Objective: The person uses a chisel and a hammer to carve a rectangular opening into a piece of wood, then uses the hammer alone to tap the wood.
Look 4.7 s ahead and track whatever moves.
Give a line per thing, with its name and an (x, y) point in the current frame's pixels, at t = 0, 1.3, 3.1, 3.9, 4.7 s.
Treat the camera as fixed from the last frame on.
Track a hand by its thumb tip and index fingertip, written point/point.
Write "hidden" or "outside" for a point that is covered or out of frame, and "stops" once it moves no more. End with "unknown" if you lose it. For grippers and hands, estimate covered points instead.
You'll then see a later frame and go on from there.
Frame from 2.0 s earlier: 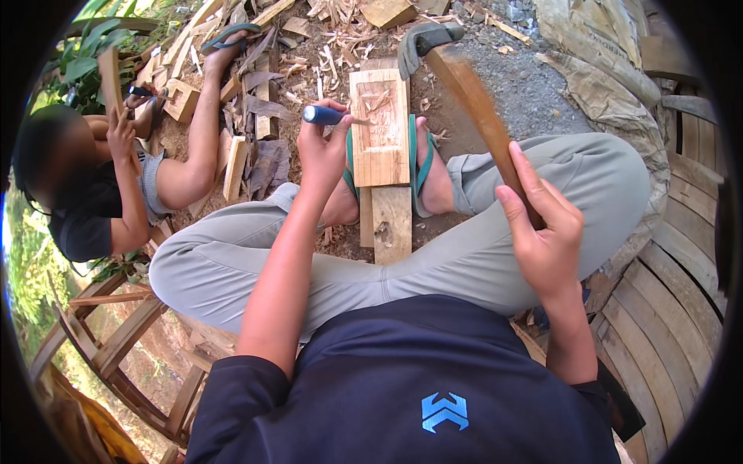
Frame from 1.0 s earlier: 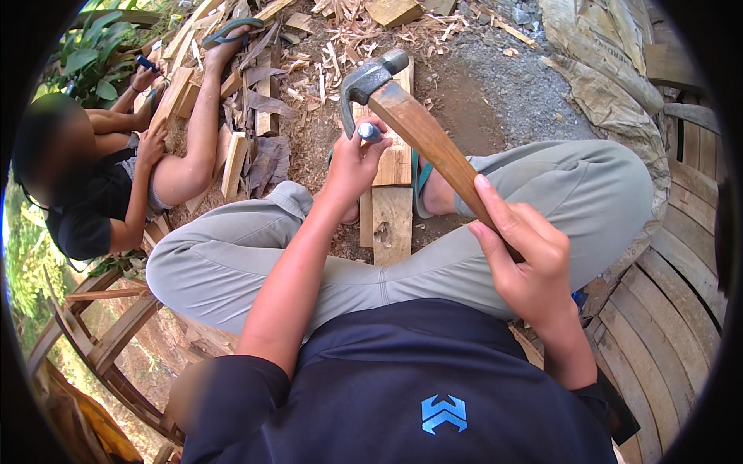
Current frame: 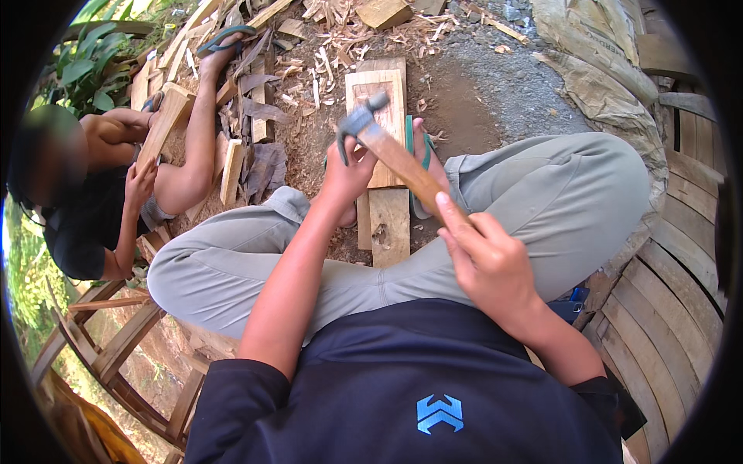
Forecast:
blue-handled chisel: hidden (332, 67) (377, 81) (352, 85) (361, 82)
claw hammer with wooden handle: (406, 168) (461, 103) (409, 36) (403, 14) (391, 27)
left hand: (377, 147)/(381, 135) (341, 65)/(330, 56) (383, 78)/(375, 66) (362, 75)/(353, 75) (363, 74)/(363, 70)
right hand: (449, 238)/(439, 196) (514, 196)/(516, 138) (443, 42)/(428, 39) (434, 18)/(419, 20) (424, 37)/(412, 39)

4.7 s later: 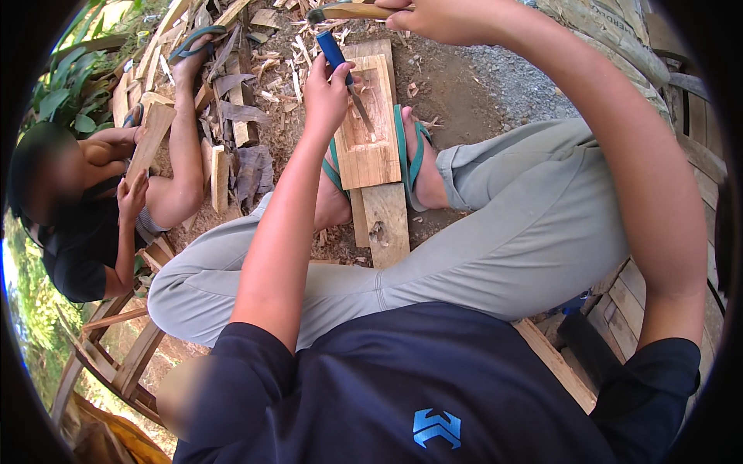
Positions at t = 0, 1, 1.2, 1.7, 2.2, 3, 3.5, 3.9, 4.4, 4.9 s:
blue-handled chisel: (342, 72) (350, 69) (354, 66) (351, 67) (359, 69) (352, 71) (330, 71) (323, 62) (316, 65) (173, 85)
claw hammer with wooden handle: (366, 12) (372, 16) (376, 7) (383, 17) (373, 13) (363, 15) (368, 0) outside outside outside
left hand: (344, 63)/(343, 58) (353, 57)/(348, 55) (357, 57)/(351, 55) (357, 55)/(351, 54) (361, 56)/(352, 55) (359, 62)/(344, 57) (335, 67)/(331, 63) (330, 60)/(318, 53) (323, 67)/(309, 58) (195, 80)/(176, 76)
right hand: (407, 20)/(393, 23) (399, 15)/(397, 13) (401, 15)/(400, 14) (409, 16)/(406, 18) (400, 19)/(401, 17) (414, 15)/(428, 7) outside outside outside outside

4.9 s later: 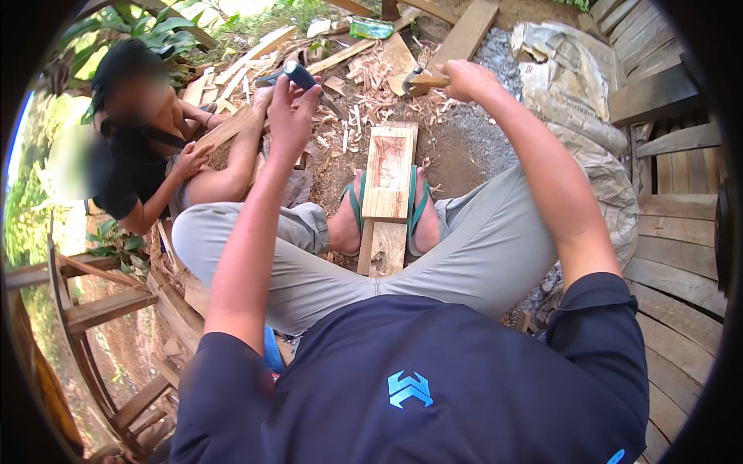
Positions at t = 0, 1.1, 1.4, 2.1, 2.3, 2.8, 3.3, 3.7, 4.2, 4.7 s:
blue-handled chisel: (304, 80) (258, 66) (251, 56) (240, 56) (234, 58) (228, 56) (225, 43) (212, 53) (238, 55) (256, 32)
claw hammer with wooden handle: (434, 81) (399, 248) stops
wood block with rectangular recess: (389, 173) (389, 173) (392, 169) (385, 157) (382, 153) (397, 58) hidden hidden hidden (428, 67)
left hand: (319, 85)/(307, 77) (245, 51)/(235, 43) (244, 49)/(232, 43) (251, 54)/(240, 50) (243, 55)/(230, 52) (252, 54)/(245, 43) (249, 58)/(219, 48) (241, 67)/(205, 63) (268, 55)/(231, 49) (279, 46)/(255, 37)
right hand: (453, 87)/(445, 73) (431, 240)/(432, 213) (383, 191)/(404, 189) (403, 177)/(412, 170) (404, 151)/(415, 148) (443, 78)/(438, 69) (441, 64)/(422, 53) (429, 56)/(414, 45) (438, 59)/(428, 48) (450, 70)/(447, 62)

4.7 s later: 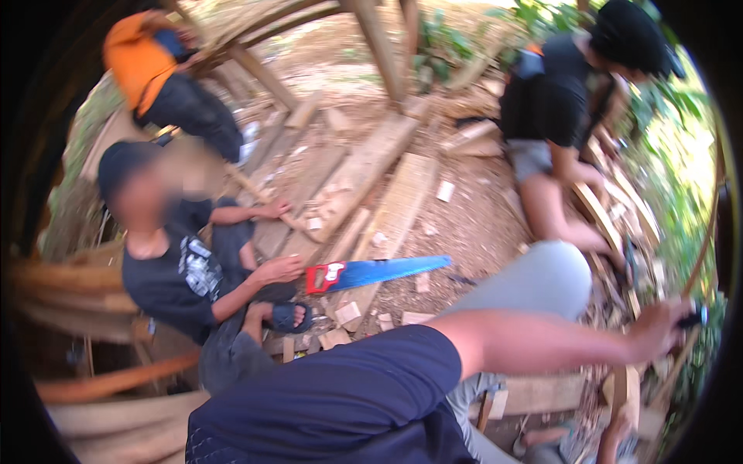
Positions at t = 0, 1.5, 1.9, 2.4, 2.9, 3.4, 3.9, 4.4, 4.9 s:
blue-handled chisel: (690, 319) (661, 296) (666, 300) (655, 302) (651, 300) (651, 300) (649, 300) (641, 291) (651, 306)
wood block with rectangular recess: (625, 397) (599, 400) (562, 415) (571, 403) (561, 411) (564, 407) (561, 410) (590, 402) (555, 393)
left hand: (675, 341)/(687, 319) (652, 312)/(659, 288) (651, 315)/(660, 290) (649, 319)/(657, 292) (643, 317)/(653, 291) (644, 315)/(654, 289) (641, 312)/(650, 288) (649, 300)/(649, 276) (654, 314)/(659, 288)
right hand: (619, 413)/(625, 410) (607, 405)/(620, 393) (576, 422)/(590, 404) (579, 416)/(595, 400) (567, 415)/(584, 394) (568, 410)/(592, 382) (574, 403)/(590, 383) (596, 425)/(589, 429) (539, 419)/(539, 422)

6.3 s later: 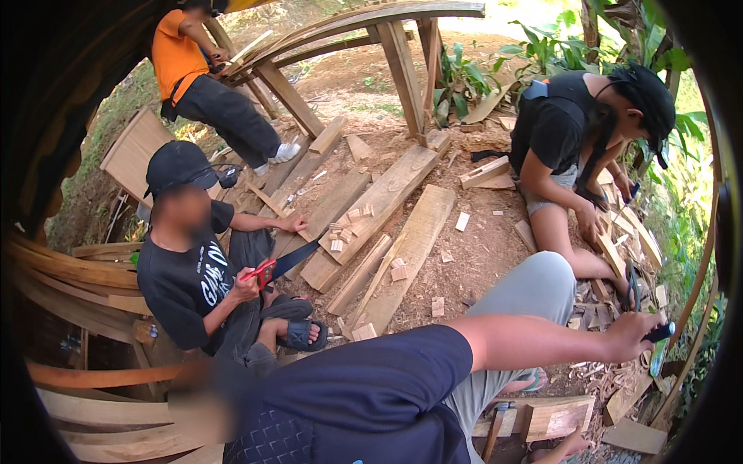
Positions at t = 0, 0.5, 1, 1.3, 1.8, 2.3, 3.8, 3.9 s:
blue-handled chisel: (658, 333) (658, 320) (658, 325) (662, 320) (672, 321) (689, 337) (615, 330) (613, 328)
left hand: (647, 347)/(657, 326) (648, 335)/(659, 310) (647, 342)/(656, 319) (647, 338)/(659, 314) (653, 344)/(669, 313) (668, 359)/(686, 328) (608, 348)/(613, 324) (608, 348)/(613, 324)
right hand: (591, 381)/(589, 383) (568, 365)/(570, 367) (562, 360)/(566, 360) (562, 350)/(567, 347) (544, 342)/(553, 335) (541, 348)/(551, 338) (546, 343)/(561, 344) (544, 343)/(560, 344)

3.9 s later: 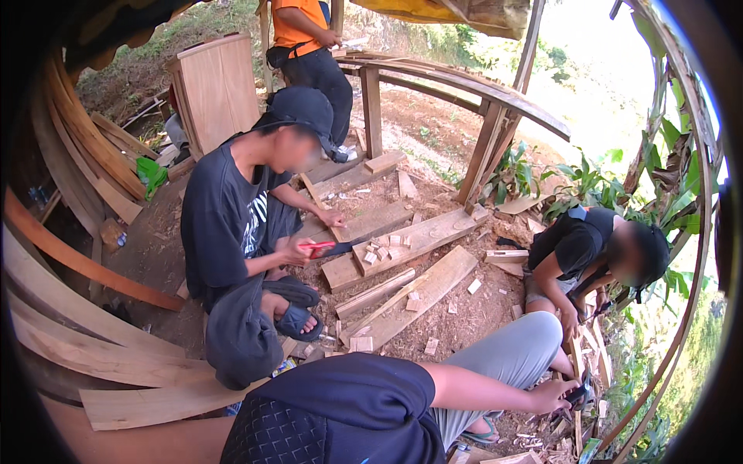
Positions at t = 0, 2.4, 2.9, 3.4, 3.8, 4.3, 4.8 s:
blue-handled chisel: (575, 394) (562, 390) (564, 408) (604, 389) (594, 396) (601, 403) (600, 405)
wood block with rectangular recess: (511, 459) hidden hidden hidden outside outside outside
left hand: (567, 408)/(575, 391) (552, 403)/(563, 383) (554, 422)/(566, 404) (600, 403)/(606, 389) (594, 404)/(597, 394) (599, 415)/(604, 403) (598, 414)/(601, 403)

